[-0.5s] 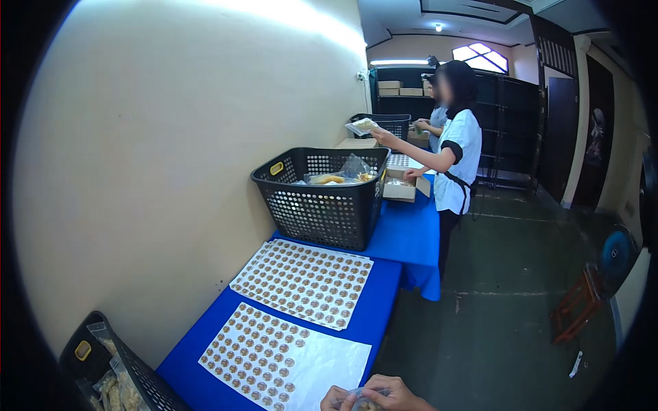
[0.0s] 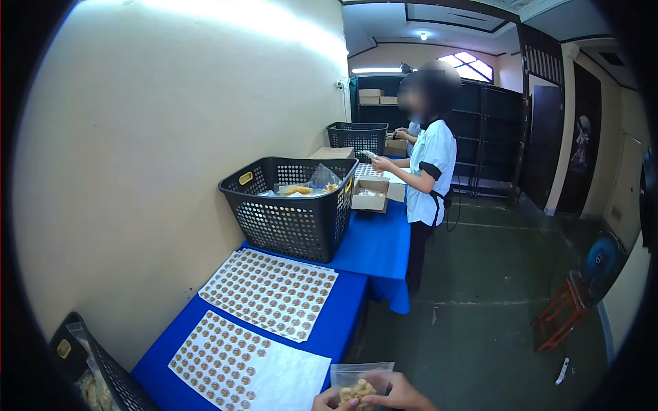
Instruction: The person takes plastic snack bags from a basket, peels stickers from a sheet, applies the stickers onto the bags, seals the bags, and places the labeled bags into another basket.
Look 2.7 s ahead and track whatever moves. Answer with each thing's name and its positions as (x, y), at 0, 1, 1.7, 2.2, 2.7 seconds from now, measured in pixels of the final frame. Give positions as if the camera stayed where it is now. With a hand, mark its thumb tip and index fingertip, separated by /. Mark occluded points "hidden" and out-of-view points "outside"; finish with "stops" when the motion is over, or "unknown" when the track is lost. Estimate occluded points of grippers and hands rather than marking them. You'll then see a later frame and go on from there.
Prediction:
clear zip bag of snacks: (360, 388) (425, 307) (370, 280) (350, 231) (326, 163)
left hand: (356, 401)/(354, 390) (430, 314)/(422, 310) (373, 284)/(366, 284) (340, 293)/(328, 290) (323, 311)/(315, 310)
right hand: (368, 391)/(367, 380) (438, 306)/(433, 306) (376, 284)/(374, 283) (363, 246)/(356, 237) (333, 170)/(337, 165)

